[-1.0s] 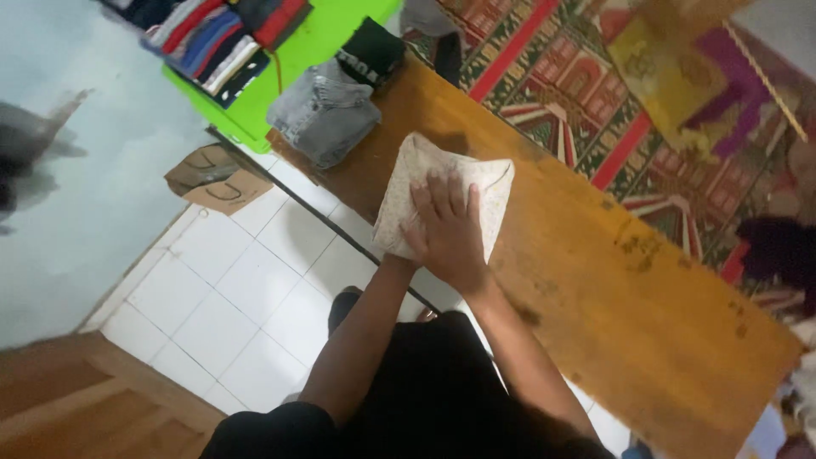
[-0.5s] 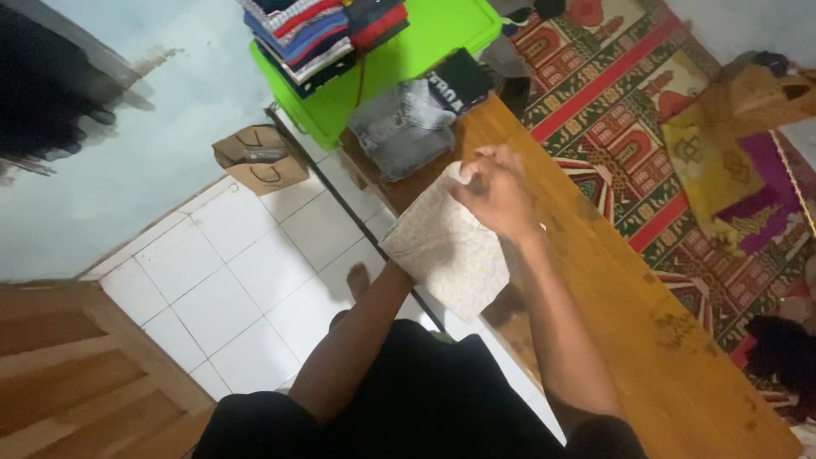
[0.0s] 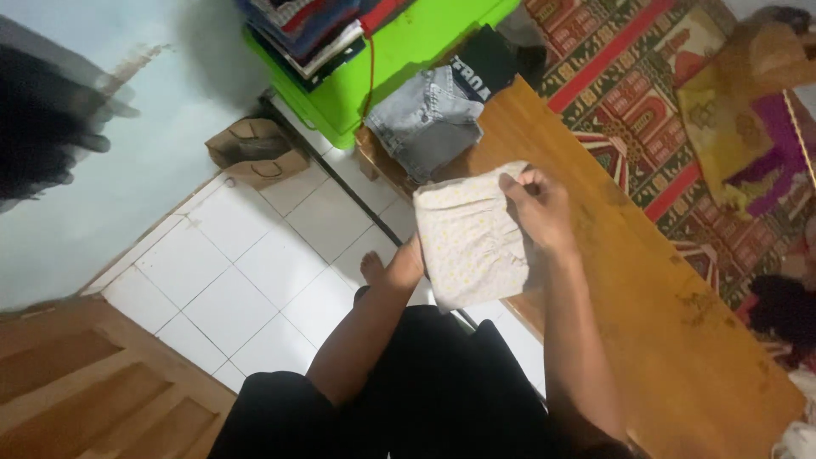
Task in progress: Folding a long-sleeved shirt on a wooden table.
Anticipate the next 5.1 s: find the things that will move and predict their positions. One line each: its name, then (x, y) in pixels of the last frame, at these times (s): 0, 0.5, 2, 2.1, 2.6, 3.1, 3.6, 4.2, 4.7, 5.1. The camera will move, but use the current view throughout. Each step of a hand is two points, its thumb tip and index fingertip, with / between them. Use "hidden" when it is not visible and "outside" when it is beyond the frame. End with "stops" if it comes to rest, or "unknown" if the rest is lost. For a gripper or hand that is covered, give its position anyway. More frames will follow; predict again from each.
folded cream floral shirt: (473, 238) (502, 278) (524, 321) (525, 324) (514, 315) (537, 308) (507, 261) (418, 220) (343, 179) (334, 122)
left hand: (440, 192)/(479, 195) (477, 257)/(511, 259) (499, 296)/(535, 300) (499, 298)/(536, 303) (482, 286)/(507, 293) (481, 281)/(494, 289) (427, 229)/(491, 221) (336, 201)/(385, 195) (296, 180)/(298, 159) (294, 136)/(277, 117)
right hand: (504, 179)/(513, 189) (529, 230)/(539, 212) (553, 247)/(572, 218) (552, 259)/(557, 233) (592, 259)/(587, 245) (516, 306)/(520, 264) (611, 283)/(556, 264) (449, 216)/(449, 197) (379, 187)/(370, 128) (368, 119)/(352, 70)

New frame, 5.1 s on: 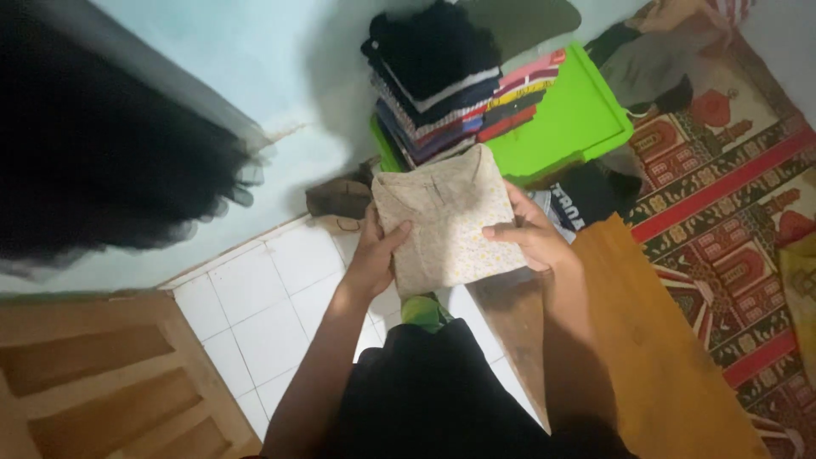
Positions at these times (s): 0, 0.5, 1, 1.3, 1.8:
folded cream floral shirt: (449, 222) (448, 106) (437, 96) (435, 100) (434, 102)
left hand: (406, 223)/(392, 193) (402, 122)/(373, 101) (393, 109)/(368, 90) (397, 122)/(364, 93) (403, 138)/(369, 91)
right hand: (486, 237)/(483, 180) (497, 104)/(500, 45) (476, 81)/(471, 56) (475, 86)/(469, 62) (485, 82)/(489, 61)

